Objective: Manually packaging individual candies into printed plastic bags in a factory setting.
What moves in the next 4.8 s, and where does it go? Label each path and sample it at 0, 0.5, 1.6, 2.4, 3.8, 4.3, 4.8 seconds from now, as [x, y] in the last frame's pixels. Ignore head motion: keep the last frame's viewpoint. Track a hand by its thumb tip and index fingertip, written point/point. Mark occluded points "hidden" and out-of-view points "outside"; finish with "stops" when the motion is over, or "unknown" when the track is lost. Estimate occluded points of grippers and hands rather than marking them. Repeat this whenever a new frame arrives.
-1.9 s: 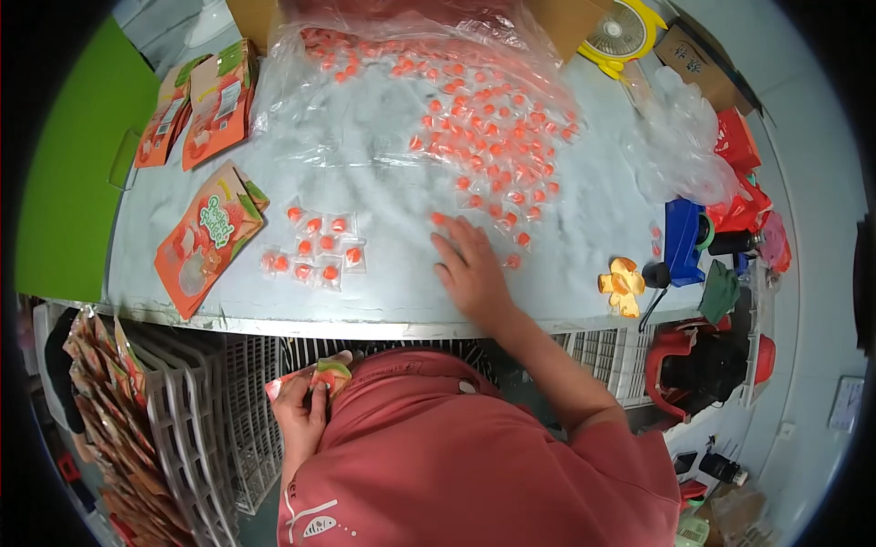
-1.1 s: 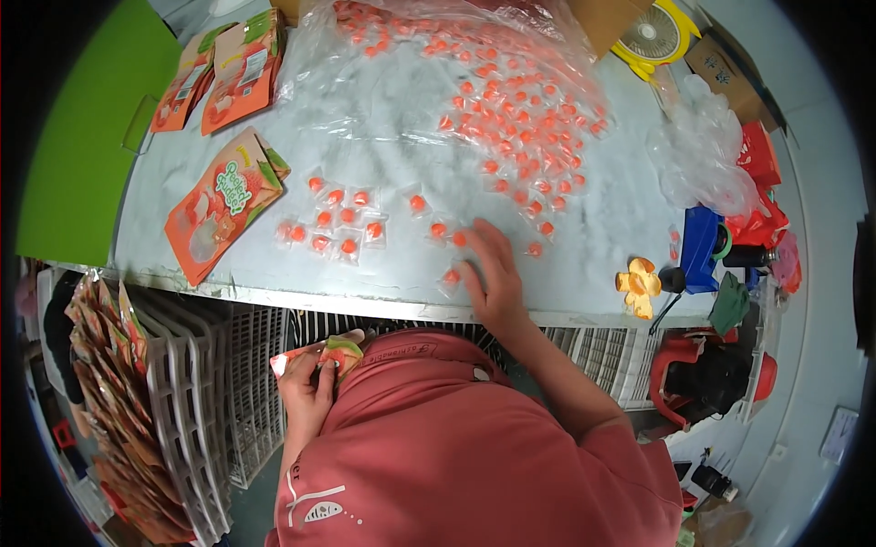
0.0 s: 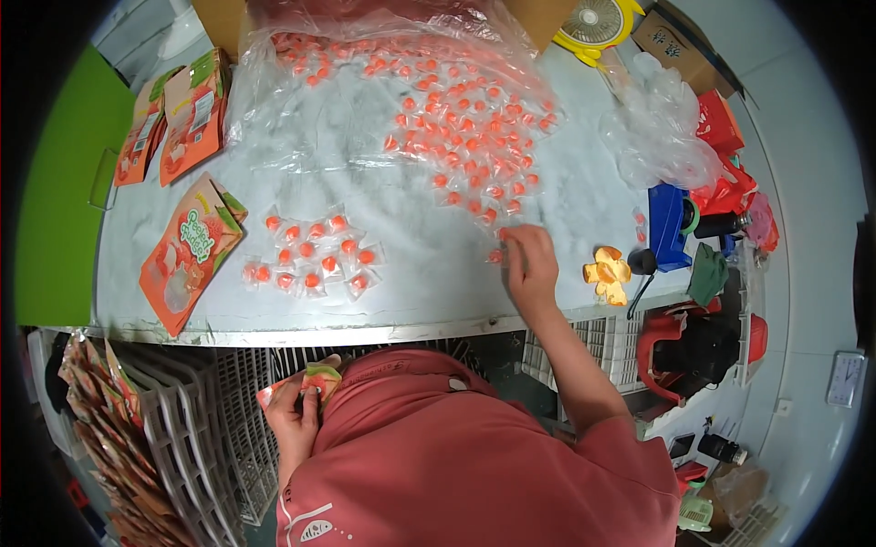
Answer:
orange printed candy pouch: [307, 380] [307, 380] [308, 383] [309, 389] [278, 385] [281, 331] [274, 295]
handful of wrapped orange candies: [339, 254] [339, 254] [339, 254] [339, 254] [335, 218] [300, 202] [232, 207]
left hand: [308, 387]/[304, 378] [308, 389]/[304, 378] [310, 391]/[306, 383] [314, 389]/[311, 378] [276, 381]/[267, 367] [279, 327]/[270, 312] [269, 287]/[262, 274]
right hand: [509, 246]/[508, 232] [488, 260]/[494, 239] [462, 256]/[457, 239] [386, 308]/[377, 241] [340, 220]/[334, 216] [288, 153]/[290, 161] [232, 169]/[229, 174]

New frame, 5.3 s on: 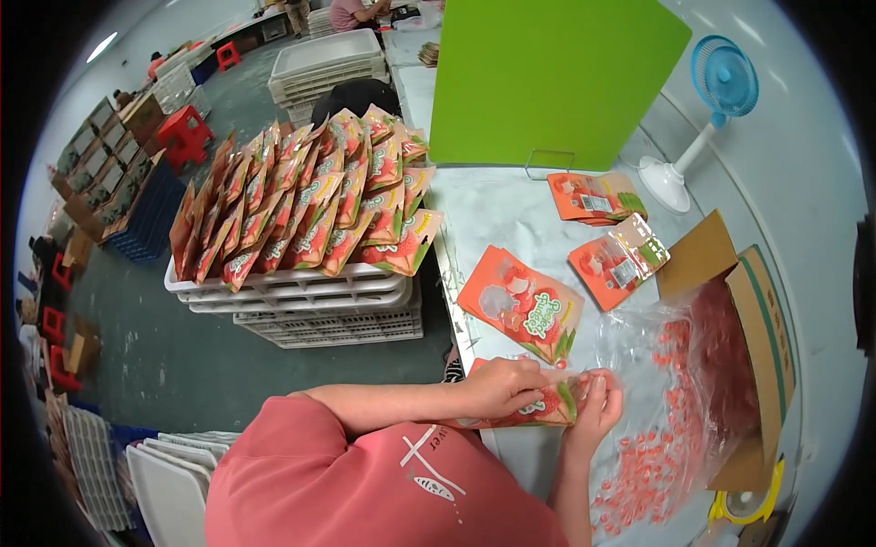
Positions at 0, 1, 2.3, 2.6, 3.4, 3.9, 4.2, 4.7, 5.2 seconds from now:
orange printed candy pouch: [528, 399] [527, 404] [522, 351] [521, 347] [536, 390] [542, 394] [544, 400] [542, 395] [550, 401]
handful of wrapped orange candies: [539, 389] [539, 389] [539, 389] [543, 373] [633, 388] [628, 379] [621, 396] [603, 396] hidden
left hand: [538, 396]/[542, 389] [529, 398]/[538, 389] [493, 353]/[504, 341] [492, 351]/[501, 337] [528, 381]/[542, 367] [539, 382]/[547, 373] [556, 390]/[563, 382] stops
right hand: [598, 379]/[593, 374] [583, 388]/[579, 384] [501, 400]/[550, 363] [521, 377]/[547, 358] [635, 372]/[631, 360] [613, 370]/[628, 353] [610, 386]/[630, 374] [591, 394]/[610, 373] [591, 398]/[592, 389]

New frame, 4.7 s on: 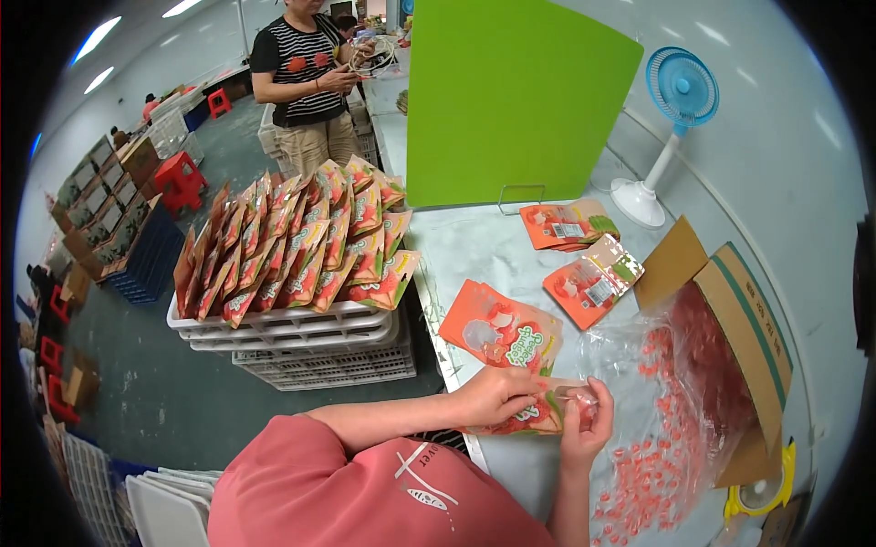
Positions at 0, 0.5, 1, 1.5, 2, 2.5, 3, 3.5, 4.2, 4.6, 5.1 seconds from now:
orange printed candy pouch: [523, 409] [530, 414] [518, 361] [456, 336] [464, 354] [494, 395] [509, 415] [528, 443] [525, 439] [540, 437] [529, 440]
orange printed candy pouch: [502, 331] [502, 331] [502, 331] [502, 331] [502, 331] [502, 331] [502, 331] [488, 301] stops
stack of empty orange pouches: [501, 334] [501, 334] [501, 334] [501, 334] [501, 334] [501, 334] [501, 334] [489, 305] stops
left hand: [531, 402]/[536, 394] [531, 407]/[538, 399] [487, 358]/[492, 350] [430, 334]/[431, 327] [438, 350]/[442, 342] [484, 385]/[495, 372] [497, 407]/[514, 399] [504, 335]/[512, 312] [532, 420]/[541, 421] [524, 415]/[536, 417] [517, 421]/[524, 424]
right hand: [571, 404]/[587, 381] [570, 406]/[570, 397] [590, 411]/[597, 399] [492, 390]/[505, 366] [514, 396]/[518, 389] [536, 364]/[541, 356] [522, 423]/[527, 414] [552, 462]/[553, 456] [523, 466]/[541, 442] [526, 484]/[540, 464] [522, 469]/[533, 454]

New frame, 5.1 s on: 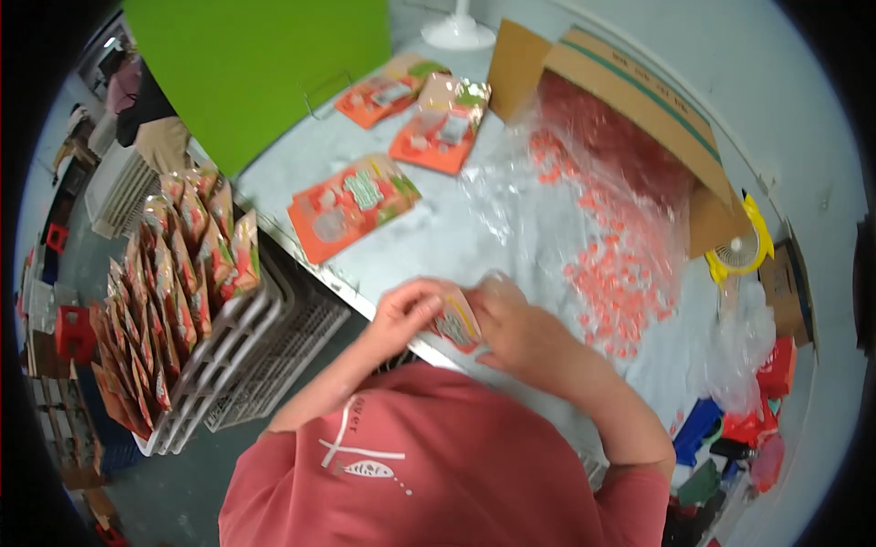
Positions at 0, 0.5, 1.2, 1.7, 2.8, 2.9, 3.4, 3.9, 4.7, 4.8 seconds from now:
orange printed candy pouch: [463, 317] [468, 329] [462, 327] [465, 317] [475, 356] [474, 356] [476, 349] [479, 356] [476, 347] [477, 345]
left hand: [439, 306]/[450, 304] [450, 308]/[462, 308] [446, 309]/[453, 308] [428, 298]/[437, 287] [474, 335]/[474, 333] [474, 333]/[472, 332] [470, 328]/[471, 324] [479, 338]/[482, 334] [463, 318]/[464, 317] [456, 314]/[457, 313]
right hand: [474, 350]/[474, 329] [476, 366]/[476, 347] [491, 360]/[489, 346] [506, 334]/[511, 325] [486, 341]/[499, 339] [486, 341]/[498, 338] [499, 340]/[507, 335] [498, 344]/[507, 346] [513, 345]/[515, 340] [515, 341]/[516, 337]

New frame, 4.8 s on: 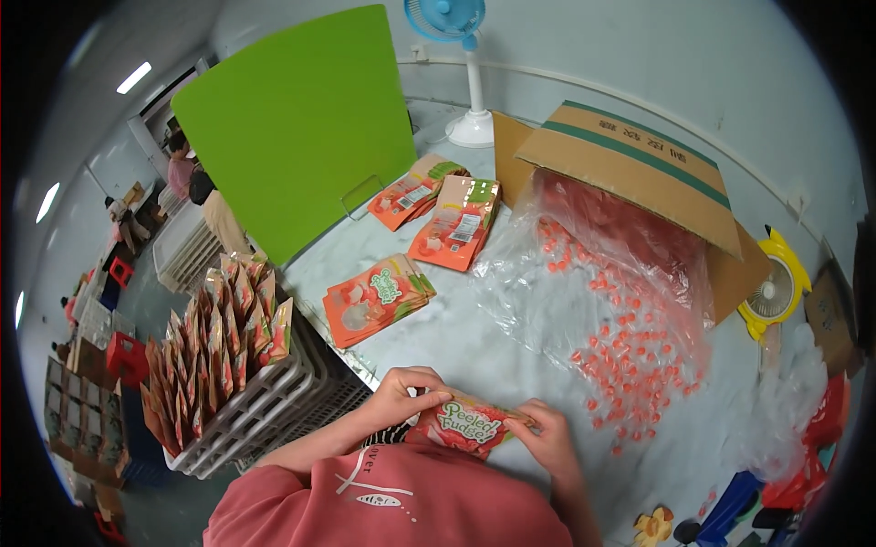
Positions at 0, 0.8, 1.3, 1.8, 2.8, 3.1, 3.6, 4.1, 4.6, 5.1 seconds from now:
orange printed candy pouch: [467, 424] [384, 409] [231, 427] [122, 409] [170, 368] [167, 367] hidden hidden hidden hidden
left hand: [445, 395]/[449, 394] [342, 389]/[356, 390] [193, 418]/[196, 413] [93, 391]/[97, 390] [160, 368]/[167, 373] [161, 374]/[168, 379] [165, 335]/[177, 333] [174, 329]/[181, 330] [155, 317]/[158, 320] [139, 355]/[139, 359]
right hand: [506, 422]/[509, 418] [434, 407]/[432, 405] [291, 424]/[282, 418] [334, 403]/[330, 404] [351, 411]/[352, 412] [359, 416]/[360, 415] [376, 424]/[372, 426] [377, 425]/[376, 426] [380, 423]/[374, 419] [403, 416]/[396, 412]

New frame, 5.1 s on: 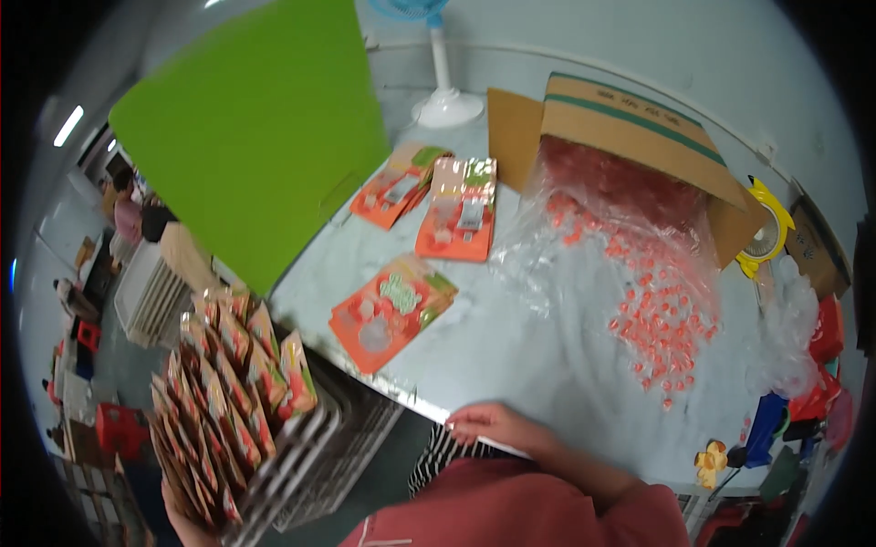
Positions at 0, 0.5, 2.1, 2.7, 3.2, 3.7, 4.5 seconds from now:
orange printed candy pouch: [391, 310] [391, 310] [442, 382] [450, 379] [456, 380] [468, 382] [468, 383]
left hand: [133, 428]/[134, 432] [117, 459]/[110, 457] [475, 379]/[467, 346] [485, 368]/[481, 337] [483, 370]/[487, 338] [481, 372]/[486, 339] [487, 374]/[496, 339]
right hand: [461, 427]/[448, 425] [489, 359]/[483, 359] [486, 381]/[484, 381] [485, 389]/[488, 387] [484, 391]/[487, 391] [493, 376]/[499, 385] [494, 374]/[496, 382]

